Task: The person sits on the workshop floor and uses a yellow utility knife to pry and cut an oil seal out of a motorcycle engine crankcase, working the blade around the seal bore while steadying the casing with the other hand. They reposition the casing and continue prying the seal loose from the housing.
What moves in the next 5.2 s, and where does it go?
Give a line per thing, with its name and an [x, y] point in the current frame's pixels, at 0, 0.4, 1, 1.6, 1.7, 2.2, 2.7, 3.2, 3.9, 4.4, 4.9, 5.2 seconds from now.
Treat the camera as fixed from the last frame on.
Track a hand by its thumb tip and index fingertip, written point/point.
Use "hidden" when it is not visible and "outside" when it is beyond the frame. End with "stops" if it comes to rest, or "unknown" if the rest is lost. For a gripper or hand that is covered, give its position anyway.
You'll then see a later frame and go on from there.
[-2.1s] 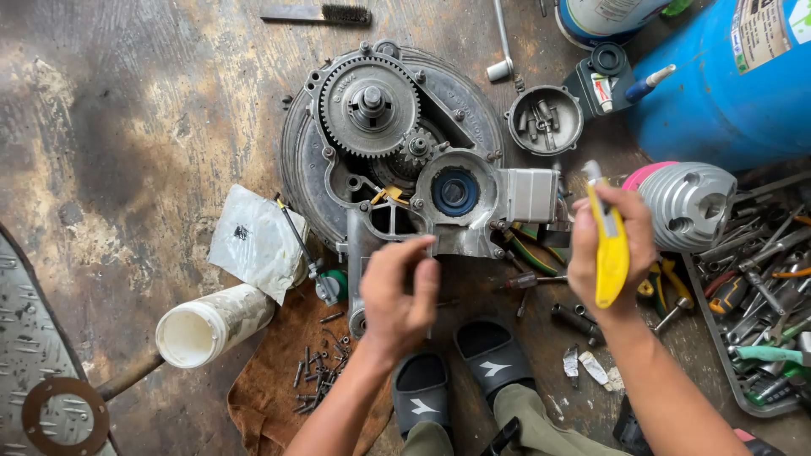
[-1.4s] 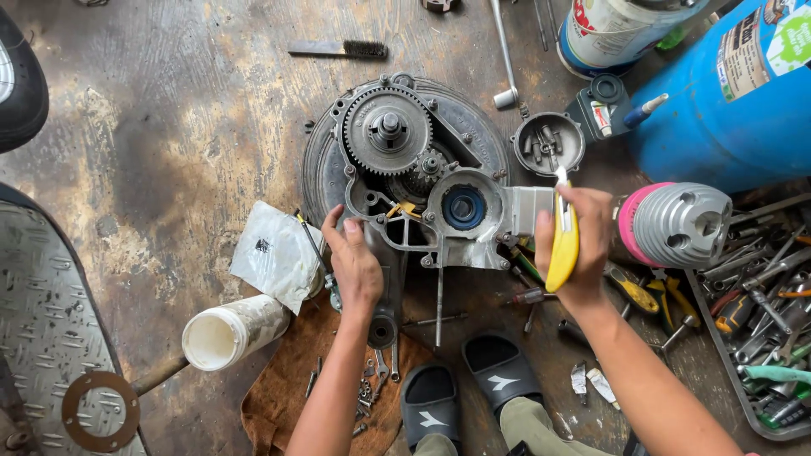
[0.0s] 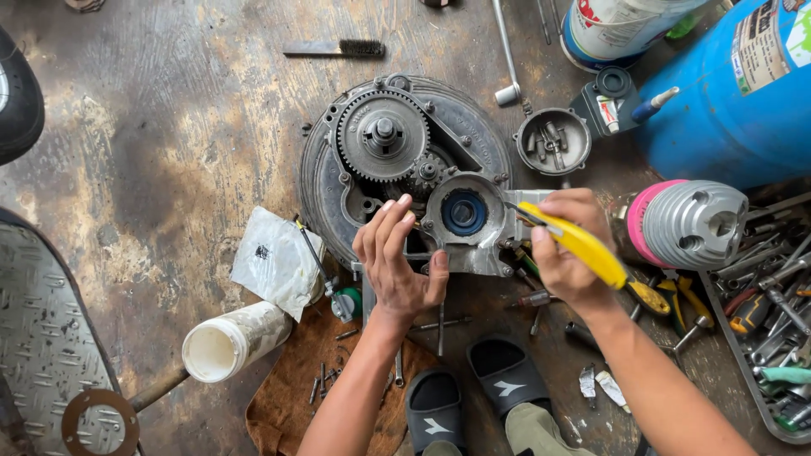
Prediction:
yellow utility knife: [573, 242] [543, 273] [499, 276] [499, 272] [498, 273] [499, 274] [501, 275] [500, 274] [500, 274] [509, 267] [504, 275] [501, 274]
left hand: [440, 245]/[409, 213] [438, 243]/[411, 218] [439, 245]/[413, 214] [442, 241]/[422, 214] stops
right hand: [540, 226]/[548, 206] [510, 251]/[527, 232] [488, 260]/[492, 230] [491, 255]/[498, 229] [489, 254]/[497, 230] [489, 255]/[498, 234] [492, 254]/[502, 233] [492, 250]/[503, 235] [493, 249]/[502, 237] [498, 250]/[505, 230] [495, 252]/[501, 238] [491, 251]/[500, 238]

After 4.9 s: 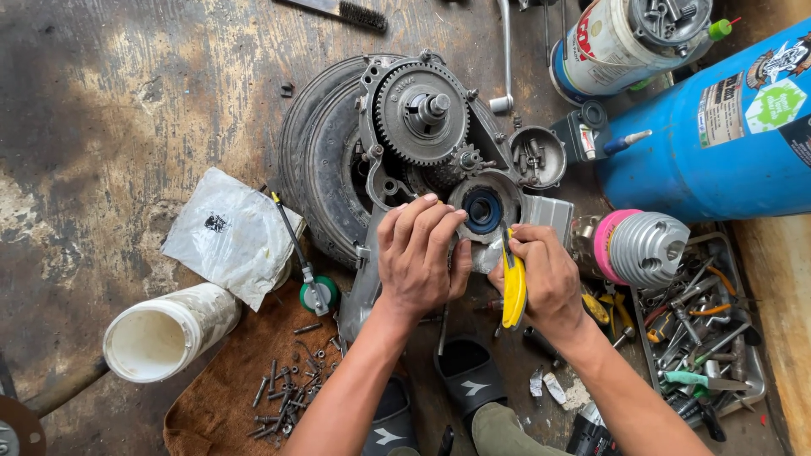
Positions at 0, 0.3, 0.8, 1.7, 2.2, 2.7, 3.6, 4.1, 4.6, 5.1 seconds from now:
yellow utility knife: [513, 280] [510, 278] [511, 278] [509, 279] [513, 277] [513, 276] [526, 268] stops
right hand: [502, 257]/[517, 244] [499, 255]/[516, 244] [498, 255]/[516, 243] [499, 254]/[515, 243] [500, 253]/[519, 239] [502, 253]/[518, 239] [508, 248]/[525, 230] stops

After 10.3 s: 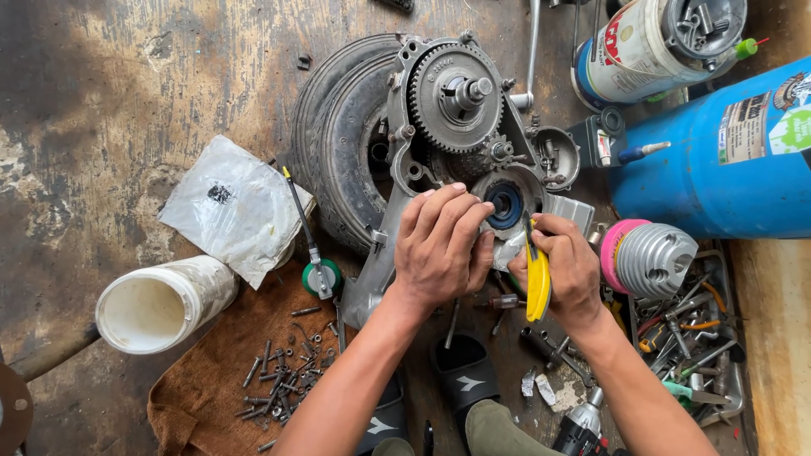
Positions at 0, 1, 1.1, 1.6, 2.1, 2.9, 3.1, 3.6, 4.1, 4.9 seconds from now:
yellow utility knife: [537, 272] [602, 364] [600, 365] [632, 313] [599, 274] [563, 267] [570, 265] [574, 252] [556, 260] [567, 264]
left hand: [486, 228]/[486, 201] [506, 338]/[503, 339] [498, 337]/[497, 344] [509, 347]/[484, 358] [485, 335]/[492, 312] [506, 325]/[513, 310] [507, 325]/[515, 309] [500, 295]/[510, 279] [486, 264]/[504, 251] [477, 263]/[493, 249]
right hand: [524, 245]/[541, 237] [556, 358]/[569, 334] [553, 358]/[565, 336] [594, 300]/[609, 283] [571, 259]/[596, 241] [542, 253]/[560, 224] [545, 249]/[563, 222] [554, 235]/[567, 210] [537, 247]/[549, 217] [546, 248]/[555, 219]

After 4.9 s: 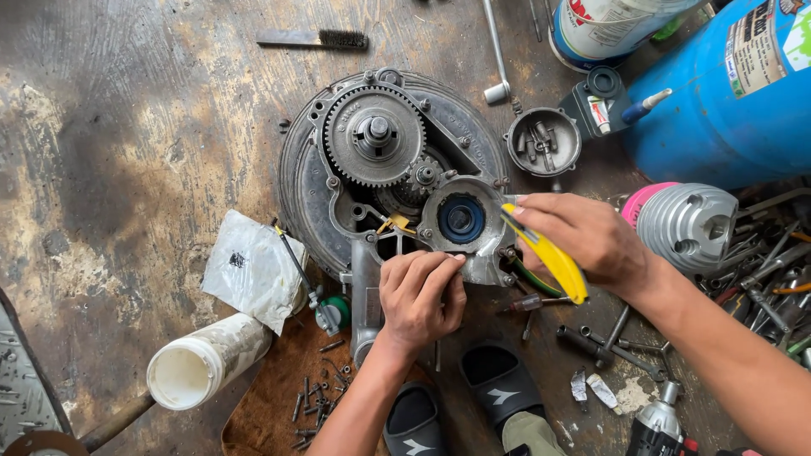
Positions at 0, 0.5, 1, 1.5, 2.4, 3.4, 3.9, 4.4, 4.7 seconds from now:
yellow utility knife: [547, 252] [544, 238] [536, 221] [595, 220] [550, 201] [562, 222] [575, 244] [566, 242] [565, 226]
left hand: [455, 270]/[459, 257] [454, 269]/[457, 255] [453, 270]/[456, 256] [534, 231]/[533, 179] [480, 209]/[476, 186] [441, 172]/[439, 129] [438, 167]/[433, 127] [435, 164]/[427, 124] [432, 159]/[423, 114]
right hand: [525, 239]/[517, 210] [520, 229]/[515, 202] [512, 218]/[518, 196] [584, 230]/[587, 204] [538, 214]/[545, 195] [531, 219]/[548, 205] [528, 221]/[546, 213] [522, 222]/[545, 213] [531, 217]/[553, 206]

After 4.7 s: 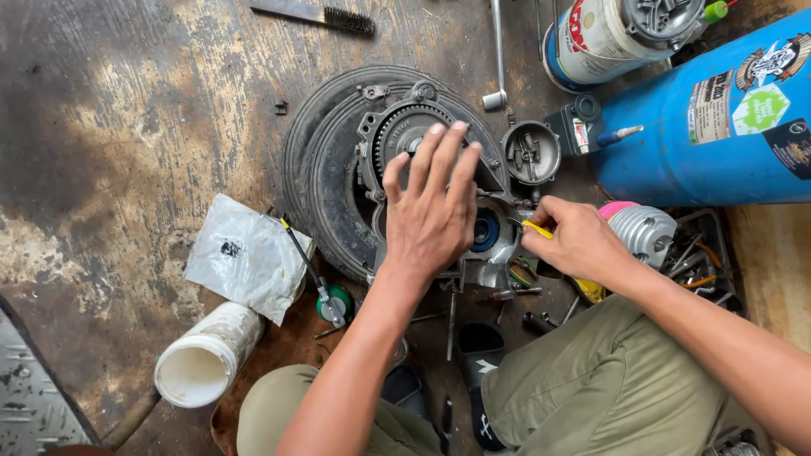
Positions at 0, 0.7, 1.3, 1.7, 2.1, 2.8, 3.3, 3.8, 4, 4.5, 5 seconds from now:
yellow utility knife: [553, 246] [549, 249] [553, 258] [552, 257] [550, 254] [541, 255] [541, 253] [540, 253] [542, 252] [540, 255] [538, 262]
left hand: [469, 182]/[473, 141] [466, 182]/[462, 135] stops

